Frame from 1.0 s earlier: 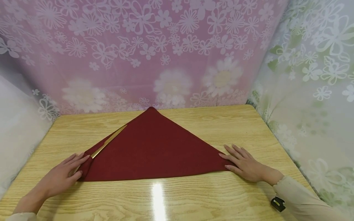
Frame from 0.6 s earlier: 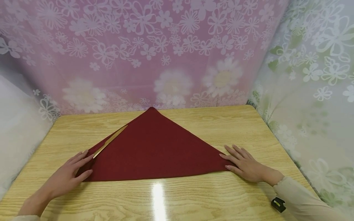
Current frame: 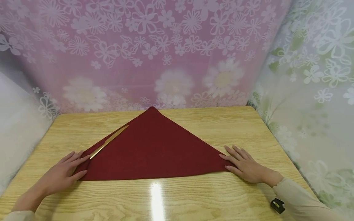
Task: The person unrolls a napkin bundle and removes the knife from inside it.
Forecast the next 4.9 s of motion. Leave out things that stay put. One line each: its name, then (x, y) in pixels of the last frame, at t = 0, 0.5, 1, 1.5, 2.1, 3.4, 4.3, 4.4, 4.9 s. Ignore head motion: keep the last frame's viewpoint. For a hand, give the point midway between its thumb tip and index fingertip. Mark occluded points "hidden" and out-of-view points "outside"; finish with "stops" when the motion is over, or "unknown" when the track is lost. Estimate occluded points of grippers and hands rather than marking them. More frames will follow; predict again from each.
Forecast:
left hand: (94, 163) (87, 165) (94, 166) (85, 166) (85, 166) (75, 170) (65, 167) (64, 167) (58, 166)

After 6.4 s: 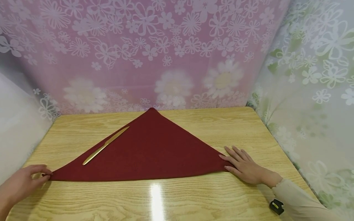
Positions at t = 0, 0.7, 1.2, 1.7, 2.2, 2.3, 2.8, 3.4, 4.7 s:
left hand: (57, 176) (57, 174) (56, 173) (56, 167) (57, 168) (58, 168) (61, 166) (73, 156) (97, 149)

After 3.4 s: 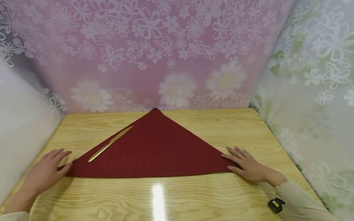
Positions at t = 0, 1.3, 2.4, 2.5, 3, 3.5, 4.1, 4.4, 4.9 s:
left hand: (78, 158) (102, 151) (105, 154) (104, 154) (104, 154) (104, 155) (102, 153) stops

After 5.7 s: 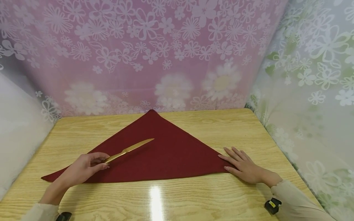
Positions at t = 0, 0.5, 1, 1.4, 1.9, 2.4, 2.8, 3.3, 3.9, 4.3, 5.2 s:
gold table knife: (124, 152) (137, 169) (142, 176) (142, 177) (144, 180) (145, 182) stops
left hand: (113, 161) (125, 176) (130, 182) (131, 183) (131, 185) stops

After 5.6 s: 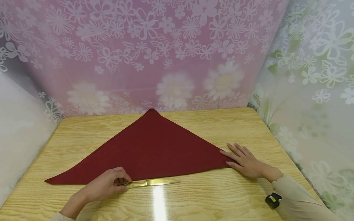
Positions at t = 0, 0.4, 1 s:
left hand: (134, 186) (129, 177) unknown

